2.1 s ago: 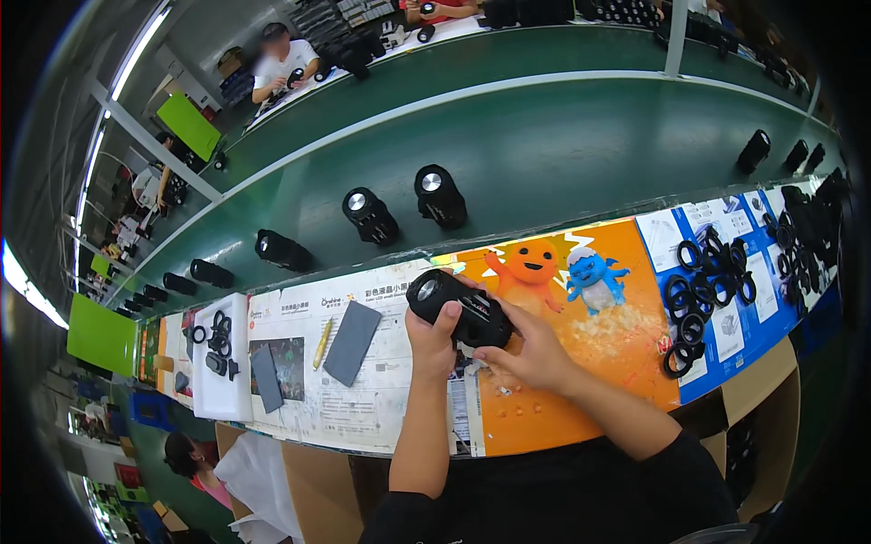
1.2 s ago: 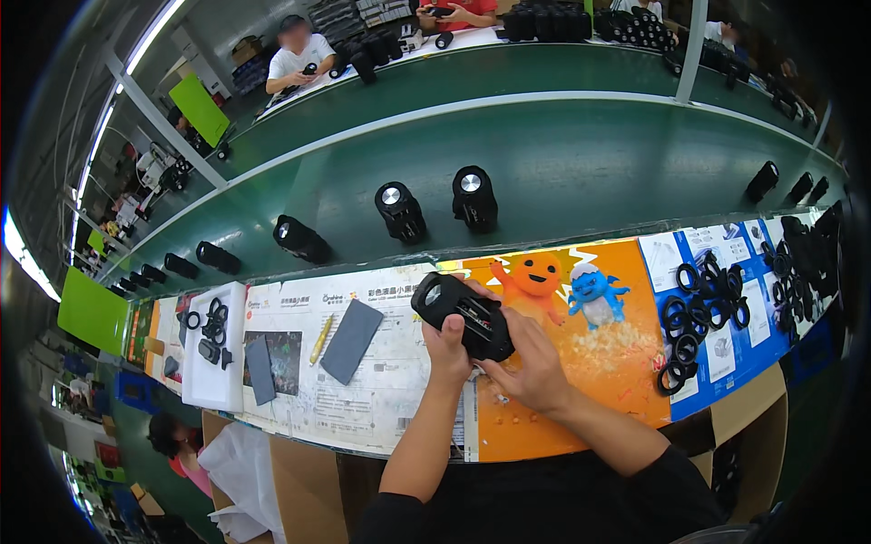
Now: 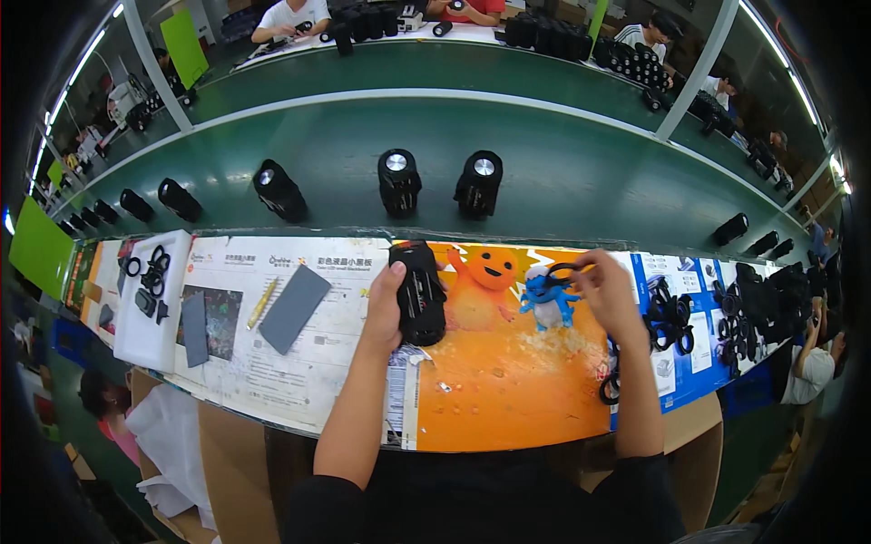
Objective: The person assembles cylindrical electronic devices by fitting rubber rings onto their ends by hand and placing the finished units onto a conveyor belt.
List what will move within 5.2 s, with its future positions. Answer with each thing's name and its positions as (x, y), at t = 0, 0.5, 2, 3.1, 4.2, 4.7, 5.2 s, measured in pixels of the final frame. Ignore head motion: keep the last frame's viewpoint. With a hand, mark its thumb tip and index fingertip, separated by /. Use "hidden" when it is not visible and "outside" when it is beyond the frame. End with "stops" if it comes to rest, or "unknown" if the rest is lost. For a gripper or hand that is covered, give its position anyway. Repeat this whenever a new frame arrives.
black cylindrical speaker: (418, 292) (422, 296) (450, 304) (378, 290) (312, 188) stops
black cylindrical speaker: (478, 184) (478, 184) (478, 184) (478, 184) (452, 308) (403, 298) (400, 300)
black rubber ring: (565, 273) (491, 299) (451, 275) hidden hidden hidden hidden
left hand: (398, 259)/(426, 255) (424, 271)/(427, 260) (464, 302)/(451, 267) (373, 316)/(354, 273) (448, 312)/(453, 268) (389, 278)/(399, 254) (371, 291)/(403, 257)
right hand: (577, 275)/(579, 264) (509, 298)/(500, 291) (476, 299)/(439, 279) (561, 182)/(590, 155) (439, 335)/(462, 252) (414, 356)/(432, 293) (413, 356)/(436, 296)

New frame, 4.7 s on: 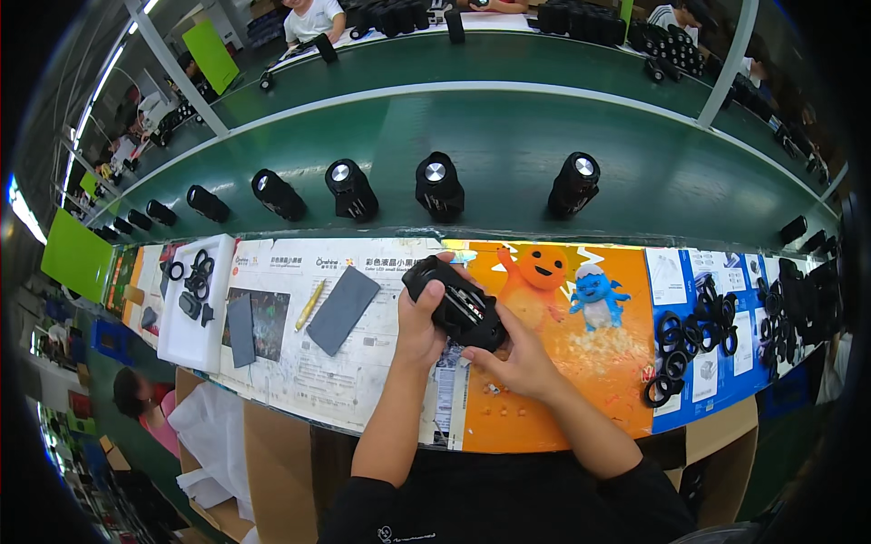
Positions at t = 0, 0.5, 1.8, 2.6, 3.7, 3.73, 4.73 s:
black cylindrical speaker: (455, 303) (454, 306) (462, 311) (461, 306) (485, 318) (485, 317) (498, 316)
black rubber ring: hidden hidden hidden (536, 286) (491, 286) (492, 285) (509, 299)
left hand: (440, 283)/(450, 257) (422, 297)/(454, 261) (455, 292)/(448, 264) (448, 278)/(461, 258) (506, 318)/(495, 277) (506, 318)/(495, 277) (520, 331)/(508, 291)
right hand: (464, 359)/(483, 295) (463, 358)/(487, 299) (671, 277)/(677, 263) (549, 291)/(542, 275) (516, 288)/(505, 281) (517, 293)/(507, 285) (453, 267)/(432, 256)

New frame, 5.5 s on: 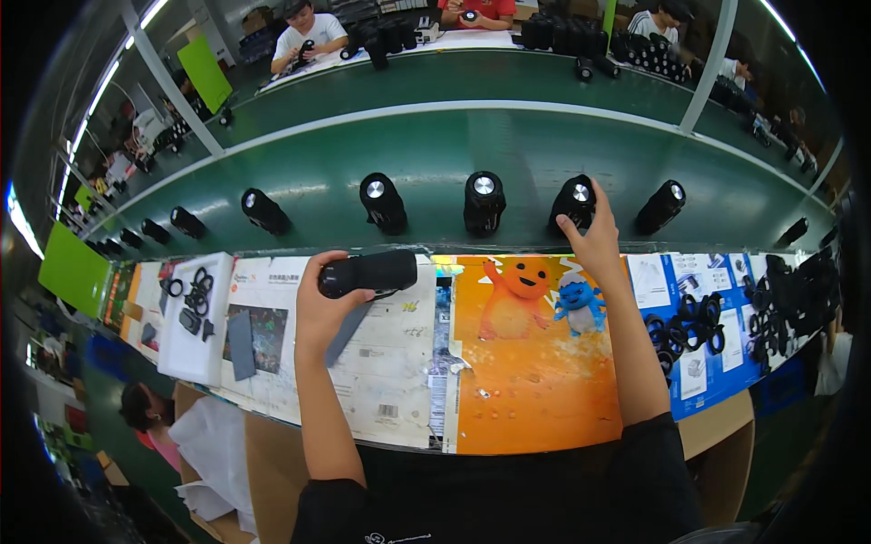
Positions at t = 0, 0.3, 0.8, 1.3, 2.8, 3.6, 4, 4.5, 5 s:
black cylindrical speaker: (367, 275) (327, 240) (348, 203) (449, 213) stops
black cylindrical speaker: (573, 204) (580, 217) (598, 217) (555, 261) (455, 294) (471, 299) (480, 299) (475, 302) (495, 312)
black rubber ring: hidden hidden hidden hidden hidden hidden hidden (679, 295) (503, 273)
left hand: (372, 298)/(348, 256) (331, 256)/(298, 221) (338, 210)/(329, 173) (488, 270)/(491, 249) (443, 293)/(447, 251) (431, 293)/(445, 260) (464, 284)/(457, 264) (467, 287)/(473, 260) (513, 312)/(496, 271)
right hand: (562, 214)/(594, 180) (562, 218)/(599, 195) (576, 214)/(615, 204) (530, 271)/(566, 225) (462, 340)/(487, 285) (457, 345)/(482, 287) (624, 292)/(626, 287) (680, 296)/(682, 294) (522, 272)/(513, 267)

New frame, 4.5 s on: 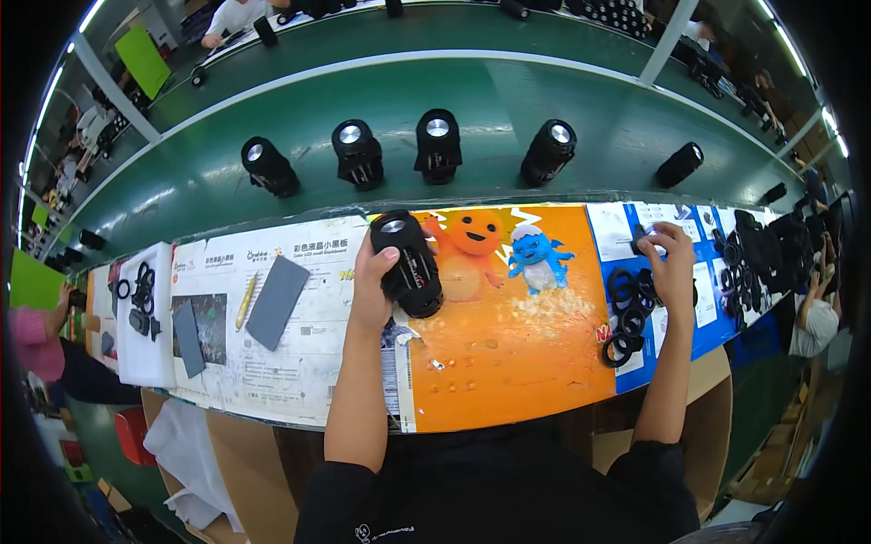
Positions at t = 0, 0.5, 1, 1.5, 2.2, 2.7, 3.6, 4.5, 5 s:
black cylindrical speaker: (407, 264) (430, 274) (416, 275) (423, 276) (422, 298) (412, 297) (277, 171) (403, 145) (403, 145)
black cylindrical speaker: (437, 146) (437, 146) (437, 146) (437, 146) (437, 146) (437, 146) (437, 146) (417, 264) (379, 253)
black rubber ring: (644, 245) (439, 228) (436, 238) (444, 241) hidden hidden hidden hidden hidden
left hand: (400, 246)/(407, 217) (457, 271)/(435, 226) (461, 273)/(440, 226) (465, 276)/(445, 229) (470, 281)/(450, 240) (417, 327)/(391, 275) (278, 178)/(259, 139) (403, 255)/(432, 232) (362, 234)/(371, 203)
right hand: (644, 246)/(647, 244) (460, 225)/(450, 220) (464, 254)/(455, 242) (477, 258)/(434, 249) (388, 238)/(395, 248) (452, 222)/(434, 237) (486, 198)/(488, 172) (424, 258)/(464, 190) (401, 309)/(413, 244)

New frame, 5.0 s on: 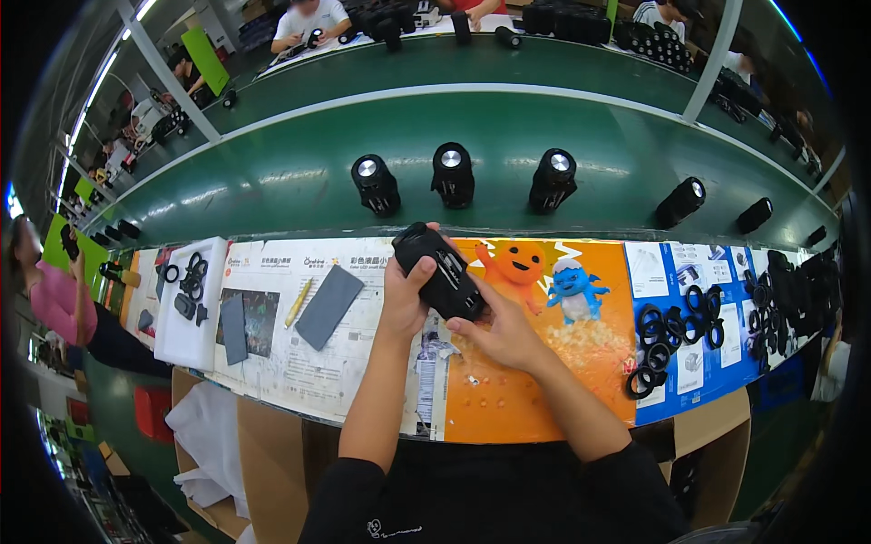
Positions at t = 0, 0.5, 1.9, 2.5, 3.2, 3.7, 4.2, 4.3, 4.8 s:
black cylindrical speaker: (438, 273) (425, 285) (428, 289) (432, 286) (436, 285) (445, 287) (465, 293) (469, 297) (476, 295)
black rubber ring: hidden hidden hidden hidden (557, 280) (532, 292) (505, 263) (485, 250) (468, 268)
left hand: (421, 255)/(430, 227) (387, 273)/(412, 239) (398, 268)/(426, 252) (429, 263)/(439, 246) (419, 258)/(445, 250) (438, 264)/(450, 251) (471, 288)/(464, 259) (479, 296)/(468, 261) (480, 295)/(472, 263)
right hand: (448, 326)/(464, 269) (434, 335)/(454, 276) (439, 331)/(460, 279) (702, 296)/(695, 278) (574, 271)/(565, 261) (533, 304)/(536, 295) (518, 275)/(517, 272) (504, 252)/(499, 252) (490, 284)/(484, 274)

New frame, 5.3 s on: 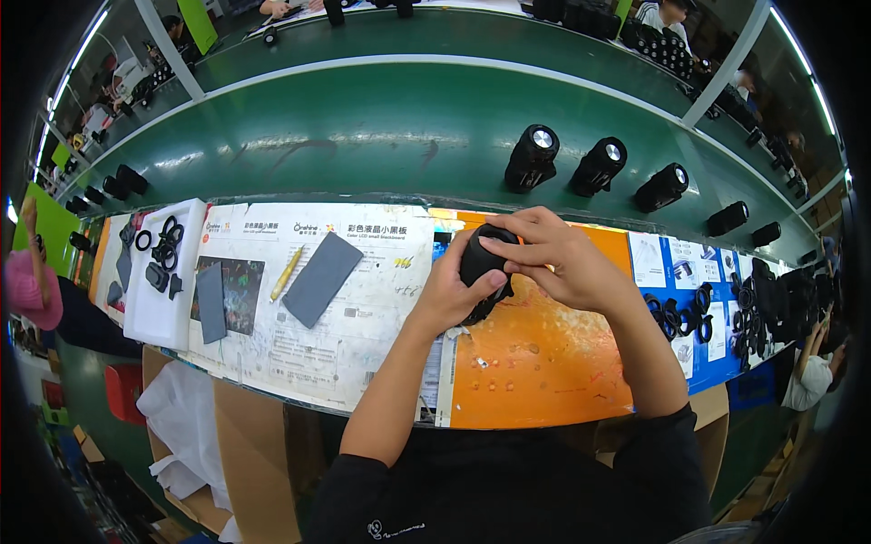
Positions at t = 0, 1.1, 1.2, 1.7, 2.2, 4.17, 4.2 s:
black cylindrical speaker: (486, 272) (461, 270) (456, 270) (446, 266) (471, 263) (454, 154) (459, 152)
black cylindrical speaker: (597, 167) (597, 167) (597, 167) (597, 167) (597, 167) (539, 221) (539, 219)
black rubber ring: (495, 243) (465, 239) (458, 237) (430, 224) hidden hidden hidden
left hand: (502, 270)/(488, 234) (477, 292)/(470, 252) (469, 291)/(467, 252) (437, 273)/(465, 243) (485, 256)/(482, 251) (442, 161)/(469, 135) (446, 158)/(472, 131)
right hand: (514, 266)/(481, 245) (494, 238)/(476, 240) (489, 240)/(472, 243) (475, 260)/(465, 265) (648, 177)/(680, 178) (496, 246)/(535, 213) (497, 246)/(536, 212)

